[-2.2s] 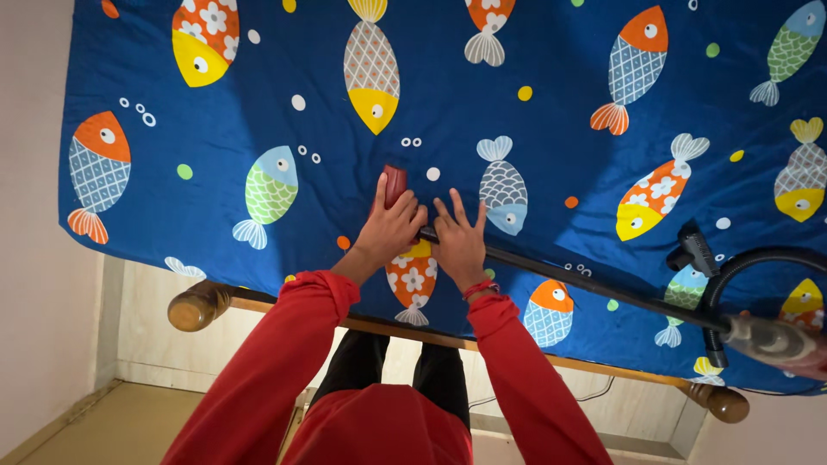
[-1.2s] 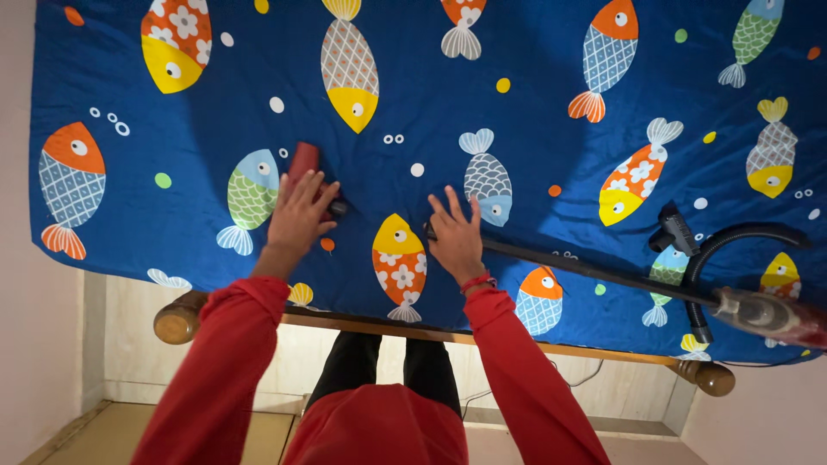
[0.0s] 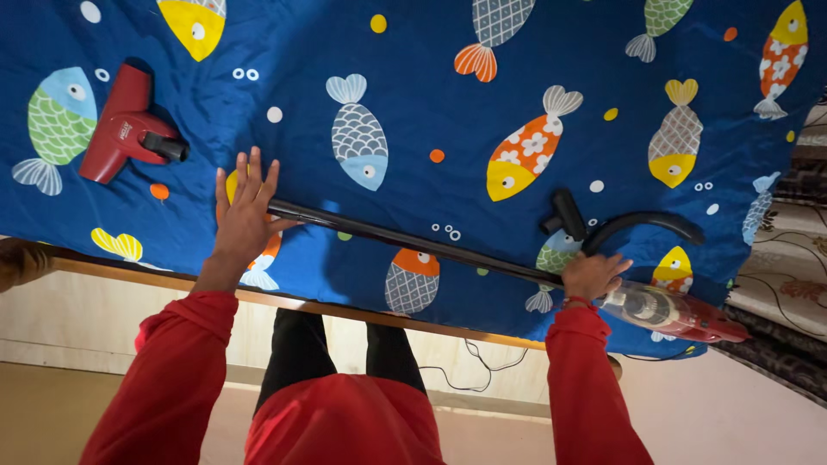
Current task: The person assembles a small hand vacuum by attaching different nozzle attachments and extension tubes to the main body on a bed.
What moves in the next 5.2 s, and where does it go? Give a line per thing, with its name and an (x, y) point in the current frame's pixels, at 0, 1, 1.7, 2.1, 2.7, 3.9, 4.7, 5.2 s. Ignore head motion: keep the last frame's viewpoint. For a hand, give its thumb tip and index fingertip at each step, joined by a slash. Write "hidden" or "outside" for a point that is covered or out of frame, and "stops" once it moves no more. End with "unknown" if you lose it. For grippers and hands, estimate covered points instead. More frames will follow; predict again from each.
black flexible hose: (612, 226) (150, 78) (154, 93) (171, 92) (182, 100) (192, 96) (196, 172) (228, 166)
black rigid extension tube: (413, 243) (426, 270) (423, 251) (441, 252) (449, 250) (464, 251) (457, 257) (457, 250)
left hand: (300, 222)/(274, 162) (259, 242)/(209, 205) (290, 196)/(289, 152) (311, 161)/(312, 121) (268, 193)/(282, 176) (267, 205)/(285, 193) (277, 218)/(277, 189) (206, 194)/(200, 165)
right hand: (579, 252)/(598, 259) (227, 181)/(221, 138) (330, 207)/(337, 186) (341, 213)/(350, 195) (340, 219)/(348, 200) (341, 220)/(348, 201) (290, 196)/(277, 170) (293, 223)/(280, 186)

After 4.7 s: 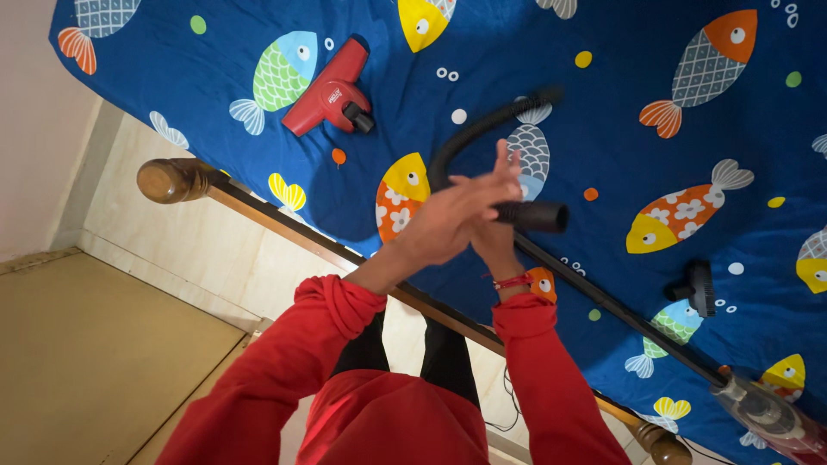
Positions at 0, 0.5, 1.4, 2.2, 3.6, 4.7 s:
black flexible hose: (443, 155) (425, 152) (423, 127) (373, 43) (375, 52) (364, 79)
left hand: (497, 216)/(516, 191) (408, 173)/(417, 147) (341, 156)/(344, 130) (431, 191)/(449, 160) (443, 187)/(457, 172) (452, 200)/(447, 201)
right hand: (457, 193)/(458, 167) (448, 218)/(451, 182) (528, 169)/(535, 157) (468, 190)/(477, 171) (471, 210)/(484, 196) (464, 227)/(479, 218)

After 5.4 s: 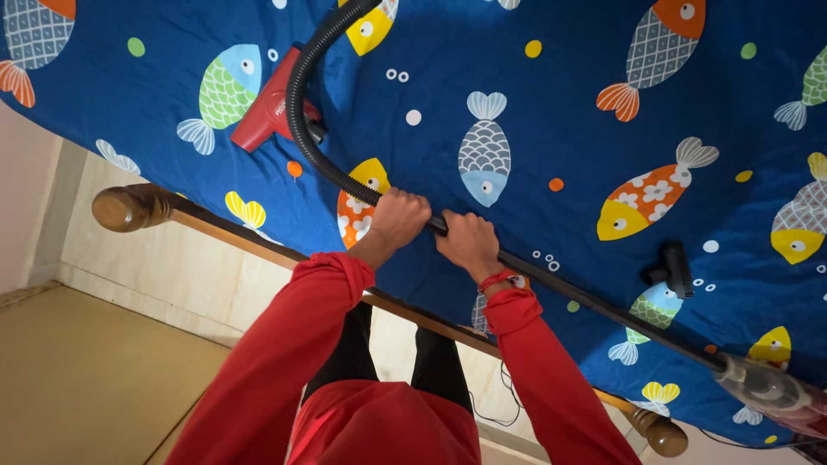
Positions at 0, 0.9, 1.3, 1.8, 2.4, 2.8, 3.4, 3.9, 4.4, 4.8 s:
red floor nozzle: (273, 106) (295, 124) (275, 170) (450, 269) (635, 311) (721, 263) (789, 209) stops
black flexible hose: (295, 98) (330, 86) stops
black rigid extension tube: (575, 292) (575, 273) (575, 273) (575, 273) (575, 273) (575, 273) (575, 273) (575, 273) (579, 276) (570, 302)
left hand: (417, 210)/(413, 212) (297, 164)/(265, 134) (291, 211)/(266, 197) (427, 300)/(417, 250) (546, 348)/(533, 312) (467, 334)/(457, 313) (472, 337)/(462, 318) (473, 342)/(462, 324) (441, 364)/(433, 344) (414, 356)/(408, 334)
right hand: (440, 228)/(446, 224) (426, 273)/(434, 254) (380, 261)/(391, 240) (469, 305)/(491, 272) (659, 339)/(652, 326) (751, 284)/(733, 281) (661, 283)/(667, 272) (594, 313)/(607, 289) (577, 297)/(595, 272) (562, 302)/(570, 284)

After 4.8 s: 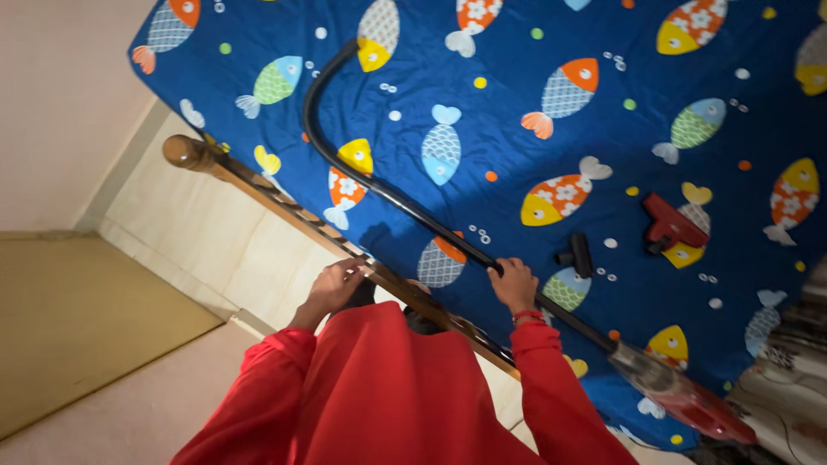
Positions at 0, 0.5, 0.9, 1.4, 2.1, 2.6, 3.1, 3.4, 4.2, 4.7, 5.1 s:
black flexible hose: (311, 127) (312, 108) (299, 113) (283, 106) (366, 97) (446, 132) stops
black rigid extension tube: (491, 264) (480, 243) (479, 245) (476, 242) (500, 261) (510, 266) (510, 266) (510, 266) (464, 243) (417, 224) (426, 211)
red hand vacuum body: (680, 394) (680, 394) (680, 394) (680, 394) (680, 394) (680, 394) (675, 389) (679, 389) (681, 384) (671, 384) (668, 380)
left hand: (361, 273)/(362, 262) (373, 204)/(383, 175) (379, 203)/(382, 198) (359, 203)/(356, 200) (431, 204)/(435, 193) (538, 290)/(564, 254) (574, 340)/(582, 322) (583, 341)/(588, 327) (577, 336)/(566, 319) (508, 304)/(523, 272) (481, 244)/(487, 223)
right hand: (489, 269)/(499, 260) (394, 218)/(403, 198) (386, 212)/(395, 209) (389, 205)/(393, 208) (448, 263)/(475, 242) (580, 342)/(604, 323) (611, 374)/(634, 345) (612, 373)/(636, 343) (611, 365)/(638, 339) (588, 352)/(611, 327) (555, 335)/(581, 314)

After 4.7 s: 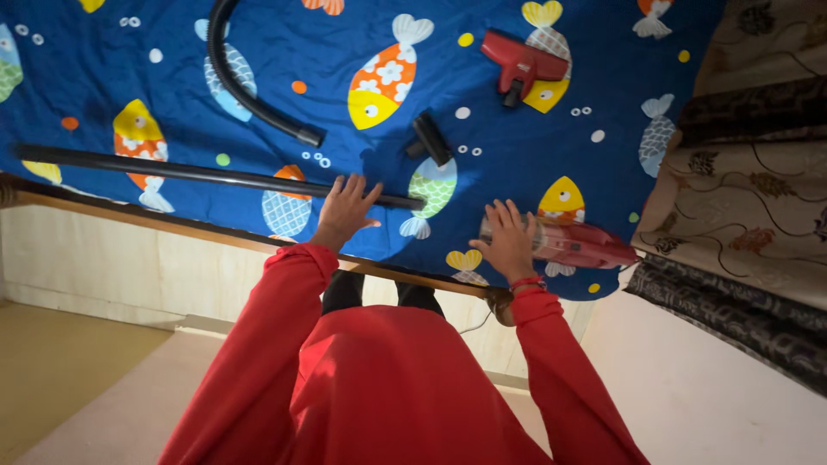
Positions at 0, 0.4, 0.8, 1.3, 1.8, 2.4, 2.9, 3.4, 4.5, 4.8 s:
black flexible hose: (218, 62) (218, 62) (215, 44) (256, 108) (397, 120) (380, 179) (395, 185) (403, 192) (369, 191) (369, 183)
black rigid extension tube: (222, 178) (263, 158) stops
red hand vacuum body: (561, 243) (557, 240) (557, 240) (557, 240) (563, 242) (571, 249) (577, 249) (579, 252) (573, 250) (571, 245)
left hand: (378, 224)/(378, 184) (325, 171)/(322, 145) (313, 141)/(317, 126) (383, 187)/(387, 164) (457, 226)/(469, 213) (481, 244)/(482, 223) (489, 252)/(488, 231) (492, 252)/(492, 232) (468, 250)/(463, 242) (470, 239)/(468, 238)
right hand: (472, 242)/(488, 207) (428, 239)/(448, 206) (434, 264)/(459, 236) (454, 247)/(477, 216) (514, 255)/(525, 216) (531, 270)/(540, 226) (539, 269)/(551, 228) (541, 274)/(550, 232) (533, 273)/(540, 231) (533, 268)/(542, 227)

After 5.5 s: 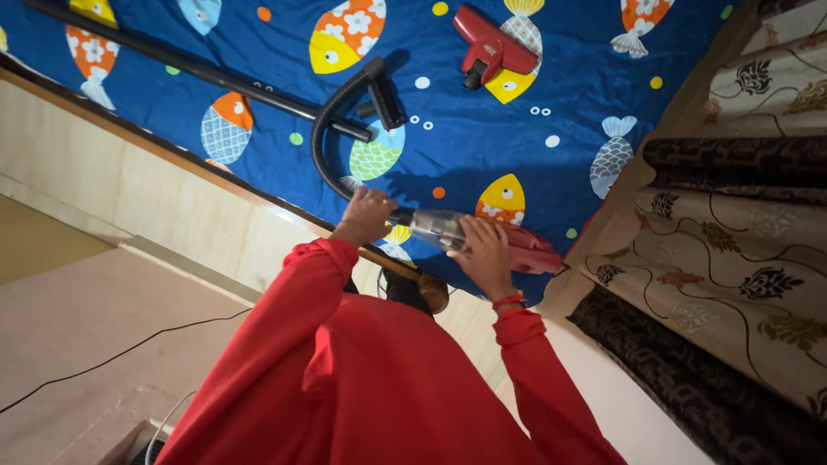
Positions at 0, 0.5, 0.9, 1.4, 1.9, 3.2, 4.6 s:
black flexible hose: (318, 139) (316, 136) (324, 143) (264, 170) (199, 210) (111, 220) outside
red hand vacuum body: (488, 242) (483, 244) (470, 259) (456, 261) (389, 246) (242, 177) (84, 132)
left hand: (388, 229)/(394, 205) (349, 186)/(343, 162) (349, 179)/(317, 158) (266, 94)/(272, 113) (167, 143)/(196, 158) (45, 170)/(78, 175) outside
right hand: (449, 254)/(463, 219) (482, 247)/(500, 250) (480, 266)/(495, 271) (468, 268)/(484, 279) (390, 242)/(421, 259) (238, 165)/(270, 181) (74, 121)/(103, 151)

